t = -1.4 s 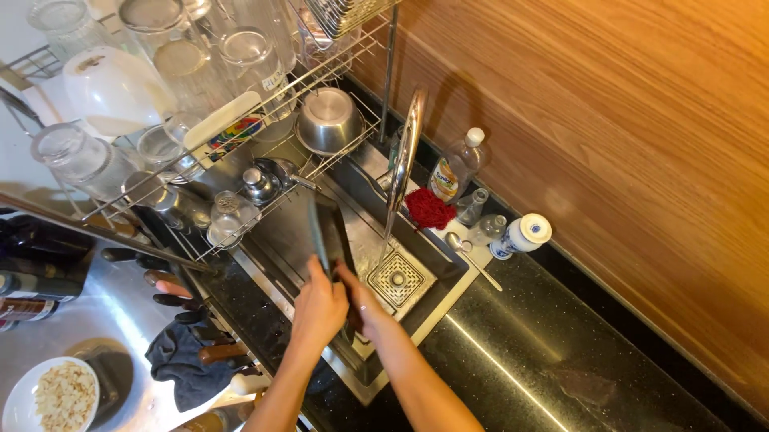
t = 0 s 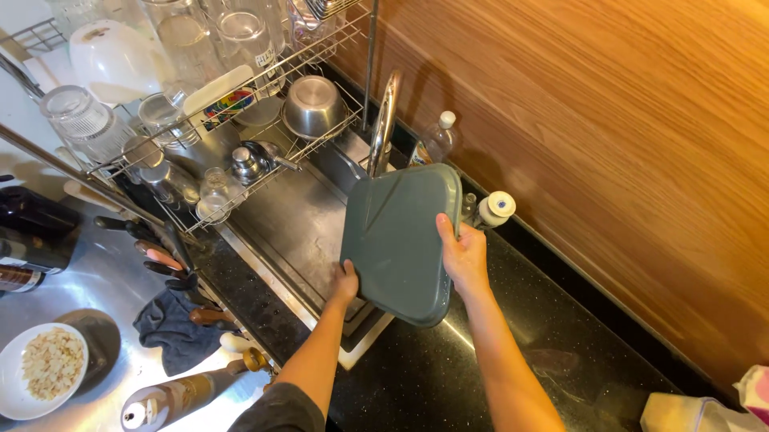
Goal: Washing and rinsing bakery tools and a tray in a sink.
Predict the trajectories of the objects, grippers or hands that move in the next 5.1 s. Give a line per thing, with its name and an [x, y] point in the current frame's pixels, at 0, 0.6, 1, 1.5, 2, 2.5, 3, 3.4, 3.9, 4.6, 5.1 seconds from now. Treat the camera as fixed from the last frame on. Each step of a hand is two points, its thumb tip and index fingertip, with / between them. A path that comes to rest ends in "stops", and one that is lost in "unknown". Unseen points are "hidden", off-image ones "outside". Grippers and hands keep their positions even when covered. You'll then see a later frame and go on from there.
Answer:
dark green plastic tray: [400, 244] [428, 238] [489, 141] [435, 44] [378, 57] [367, 62] stops
left hand: [349, 258]/[337, 260] [348, 258]/[346, 264] [355, 263]/[355, 269] [355, 260]/[358, 257] [346, 247]/[350, 248] [353, 229]/[355, 230] [353, 216]/[351, 225] [350, 199]/[353, 207] [345, 141]/[376, 155] [330, 235]/[323, 240] [327, 232]/[320, 232]
right hand: [442, 218]/[431, 230] [475, 198]/[482, 238] [583, 96]/[585, 155] outside/[504, 23] outside [384, 25]/[383, 14] [364, 224]/[366, 219] [371, 221]/[368, 229] [383, 223]/[390, 205] [362, 244]/[365, 243] [355, 246]/[366, 239]

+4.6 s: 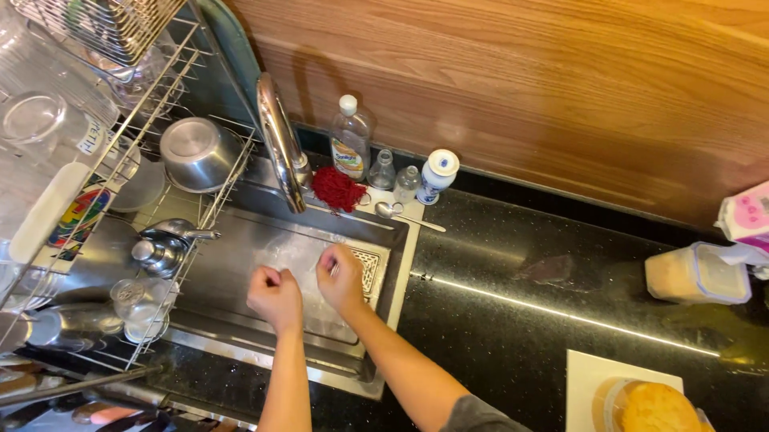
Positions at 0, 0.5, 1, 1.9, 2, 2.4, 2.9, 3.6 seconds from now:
long metal spoon: [408, 217] [408, 217] [408, 217] [352, 258] [363, 265] [335, 288] [312, 288] [335, 289]
left hand: [287, 269]/[282, 277] [281, 270]/[273, 274] [332, 310]/[303, 281] [342, 304]/[313, 281] [339, 301]/[322, 289] [341, 291]/[346, 296] [322, 302]/[313, 295] [346, 295]/[345, 296]
right hand: [322, 263]/[325, 261] [316, 271]/[324, 258] [373, 256]/[370, 245] [367, 277]/[368, 270] [369, 295]/[371, 285] [355, 308]/[355, 302] [346, 302]/[343, 283] [684, 263]/[767, 283]

